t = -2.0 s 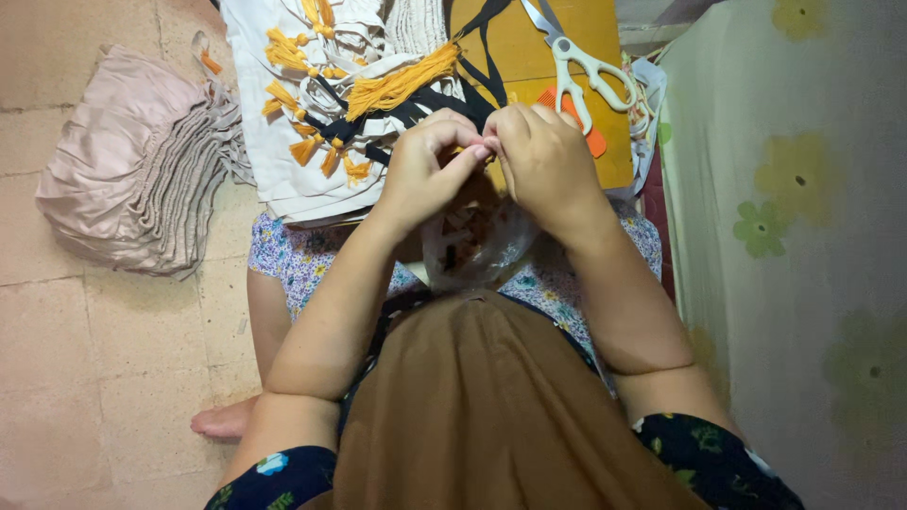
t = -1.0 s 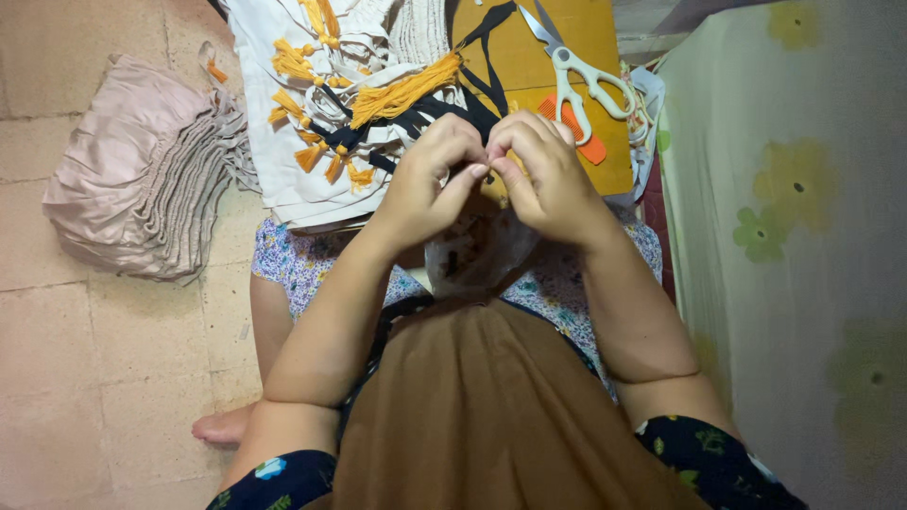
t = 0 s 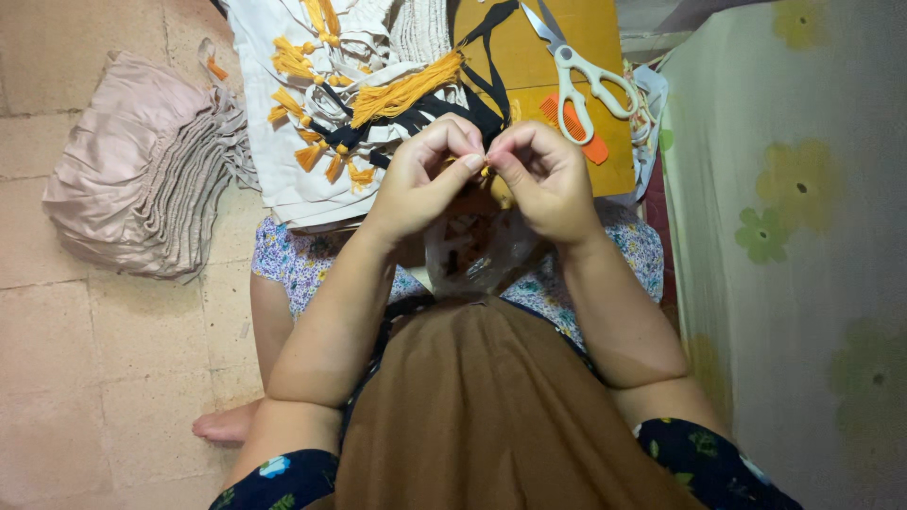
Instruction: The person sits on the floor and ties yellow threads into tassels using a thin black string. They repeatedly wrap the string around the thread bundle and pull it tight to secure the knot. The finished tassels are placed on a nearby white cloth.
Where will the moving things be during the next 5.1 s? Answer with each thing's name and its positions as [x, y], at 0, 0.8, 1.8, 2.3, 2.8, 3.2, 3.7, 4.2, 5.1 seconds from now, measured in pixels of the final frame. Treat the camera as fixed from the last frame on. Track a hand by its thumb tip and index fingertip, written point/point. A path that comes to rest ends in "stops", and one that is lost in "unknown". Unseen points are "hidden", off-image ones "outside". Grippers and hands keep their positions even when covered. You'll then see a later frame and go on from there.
yellow thread tassel: [483, 167] [474, 163] [471, 156] [470, 155] [469, 155] [480, 160] [482, 132] [508, 133] [516, 114]
black drawstring: hidden [475, 175] [468, 179] [466, 180] [461, 178] [469, 182] [478, 159] [469, 153] [469, 145]
left hand: [479, 156]/[477, 163] [456, 141]/[457, 154] [464, 152]/[468, 155] [470, 149]/[469, 157] [463, 151]/[468, 151] [471, 155]/[471, 162] [470, 133]/[477, 114] [480, 148]/[490, 137] [483, 138]/[475, 135]
right hand: [493, 152]/[492, 156] [494, 152]/[495, 162] [479, 148]/[476, 146] [480, 153]/[483, 159] [471, 160]/[470, 149] [490, 143]/[484, 152] [501, 122]/[498, 129] [562, 103]/[546, 90] [529, 108]/[511, 109]

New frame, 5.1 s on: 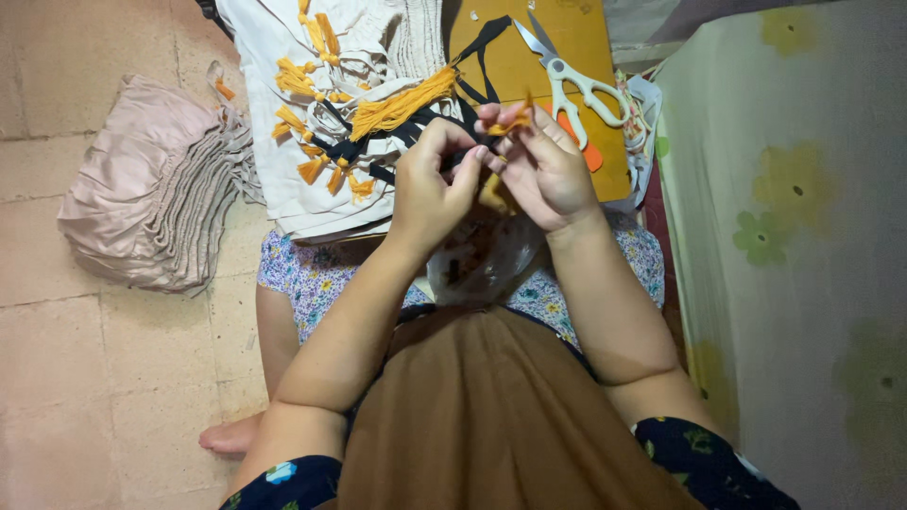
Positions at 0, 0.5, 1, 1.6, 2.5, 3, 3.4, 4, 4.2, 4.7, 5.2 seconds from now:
orange comb: [581, 142] [581, 142] [581, 142] [581, 142] [581, 142] [581, 142] [581, 142] [581, 142] [581, 142] [556, 119] [530, 119]
yellow thread tassel: [510, 123] [496, 147] [483, 178] [495, 150] [491, 154] [487, 158] [502, 152] [482, 125] [481, 119] [485, 133] [470, 136]
left hand: [479, 147]/[471, 145] [487, 156]/[485, 153] [477, 151]/[483, 143] [478, 161]/[480, 136] [480, 160]/[484, 150] [483, 155]/[481, 150] [481, 158]/[476, 161] [456, 138]/[459, 131] [455, 133]/[457, 126] [460, 146]/[460, 146] [455, 154]/[453, 152]
right hand: [522, 117]/[505, 119] [502, 134]/[500, 98] [490, 140]/[483, 127] [496, 141]/[495, 134] [494, 154]/[491, 148] [488, 161]/[482, 147] [496, 163]/[501, 131] [555, 160]/[565, 143] [573, 149]/[576, 135] [558, 139]/[569, 122] [527, 137]/[539, 126]

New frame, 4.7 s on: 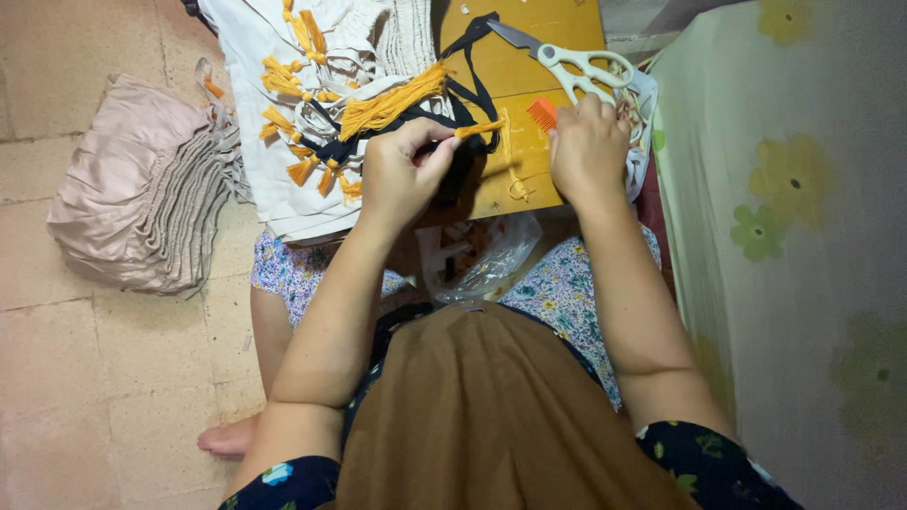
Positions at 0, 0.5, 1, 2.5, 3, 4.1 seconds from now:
orange comb: [547, 116] [516, 119] [482, 147] [525, 117] stops
yellow thread tassel: [478, 129] [463, 131] [458, 127] [487, 162] [483, 164] [477, 162]
black drawstring: [456, 159] [456, 162] [454, 165] [476, 137] [472, 137] [469, 125]
left hand: [452, 143]/[452, 142] [447, 150]/[446, 149] [441, 152]/[439, 154] [473, 162]/[473, 159] [471, 163]/[472, 162] [475, 146]/[494, 147]
right hand: [553, 133]/[564, 115] [521, 132]/[533, 120] [492, 144]/[502, 132] [486, 171]/[490, 164] [482, 172]/[488, 174] [477, 182]/[478, 198]

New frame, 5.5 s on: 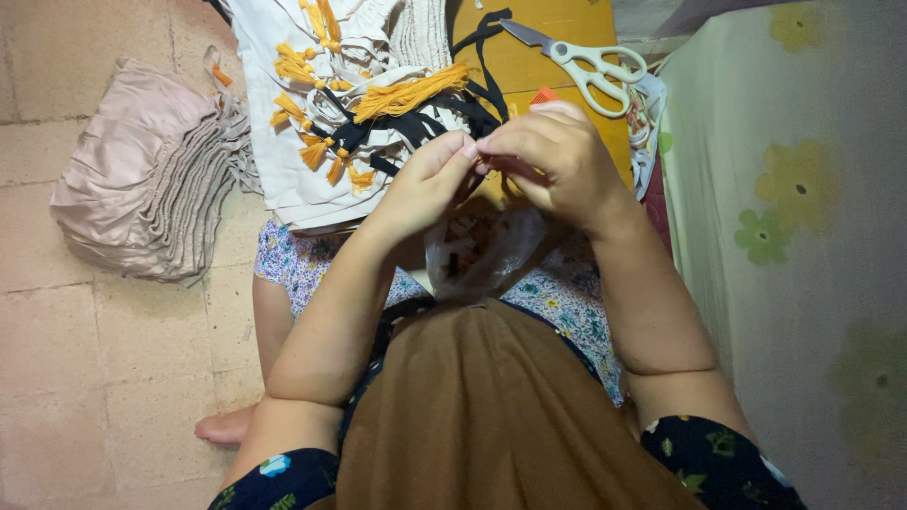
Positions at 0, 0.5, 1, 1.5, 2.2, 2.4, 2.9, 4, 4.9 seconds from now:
yellow thread tassel: [482, 160] [484, 167] [490, 171] [494, 157] [471, 133] [472, 133] [486, 141] [487, 144] [480, 139]
black drawstring: [479, 125] [480, 125] [482, 124] [482, 123] [486, 126] [488, 124] [495, 132] [501, 140] [494, 131]
thin yellow thread strand: hidden hidden hidden hidden hidden [540, 168] [495, 155] [483, 169] [478, 155]
left hand: [476, 145]/[482, 171] [476, 154]/[476, 174] [486, 155]/[474, 181] [490, 158]/[479, 170] [464, 138]/[472, 147] [467, 140]/[474, 150] [478, 143]/[480, 159] [479, 143]/[472, 160] [468, 139]/[471, 151]
right hand: [490, 157]/[483, 146] [488, 159]/[489, 154] [493, 166]/[496, 159] [493, 166]/[482, 144] [544, 174]/[550, 173] [539, 169]/[549, 164] [531, 132]/[515, 137] [495, 153]/[489, 129] [482, 158]/[502, 152]

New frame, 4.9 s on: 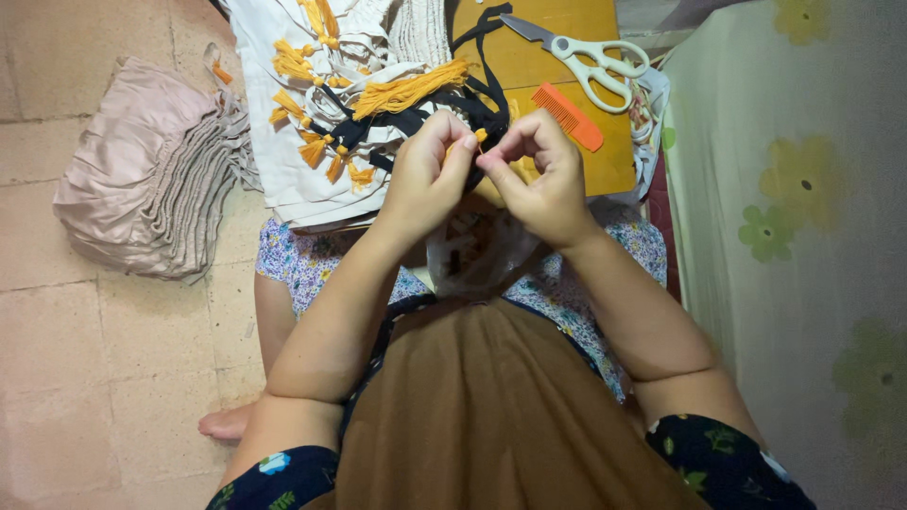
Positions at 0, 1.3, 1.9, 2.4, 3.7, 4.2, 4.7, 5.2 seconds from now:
yellow thread tassel: [480, 136] [479, 136] [480, 141] [510, 167] [486, 128] [486, 135] [489, 149] [492, 162]
black drawstring: [495, 127] [498, 135] [496, 130] [512, 179] [478, 113] [480, 151] [482, 166] [505, 163]
thin yellow thread strand: [479, 152] [497, 142] [480, 155] [503, 158] hidden hidden [482, 137] [499, 143]
left hand: [468, 136]/[471, 148] [468, 141]/[474, 149] [472, 137]/[479, 146] [496, 167]/[495, 179] [495, 147]/[471, 133] [480, 145]/[480, 141] [473, 126]/[473, 130] [485, 153]/[483, 152]
right hand: [482, 155]/[503, 149] [512, 130]/[519, 130] [486, 155]/[482, 161] [492, 180]/[490, 178] [496, 122]/[500, 125] [491, 129]/[494, 132] [486, 139]/[485, 136] [516, 123]/[519, 123]

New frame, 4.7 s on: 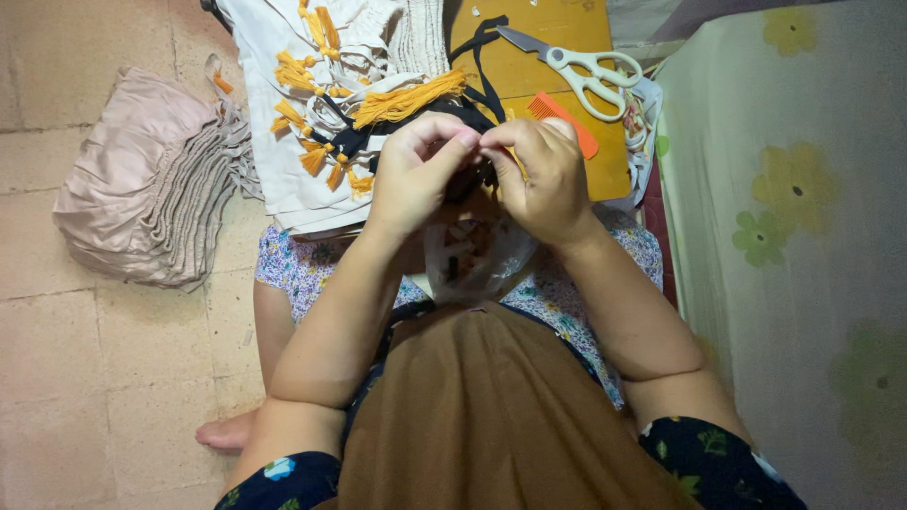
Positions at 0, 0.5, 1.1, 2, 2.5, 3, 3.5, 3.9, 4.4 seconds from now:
yellow thread tassel: [486, 157] [489, 169] [487, 172] [484, 172] [484, 156] [475, 142] [491, 150] [487, 168] [487, 172]
black drawstring: [479, 173] [502, 170] [485, 188] [490, 184] [489, 176] [480, 181] [498, 182] [477, 183] [479, 188]
thin yellow thread strand: [479, 144] [496, 150] [487, 161] [493, 152] [494, 155] [519, 178] [516, 131] [511, 164] [488, 155]
left hand: [471, 134]/[470, 138] [483, 161]/[481, 160] [483, 159]/[483, 163] [483, 156]/[486, 163] [469, 147]/[465, 161] [468, 149]/[470, 153] [486, 153]/[482, 159] [483, 152]/[479, 158] [486, 155]/[494, 156]
right hand: [483, 146]/[482, 144] [513, 131]/[516, 131] [491, 158]/[497, 161] [503, 145]/[510, 144] [506, 142]/[507, 151] [493, 161]/[501, 164] [508, 131]/[499, 116] [495, 152]/[502, 149] [489, 146]/[492, 150]

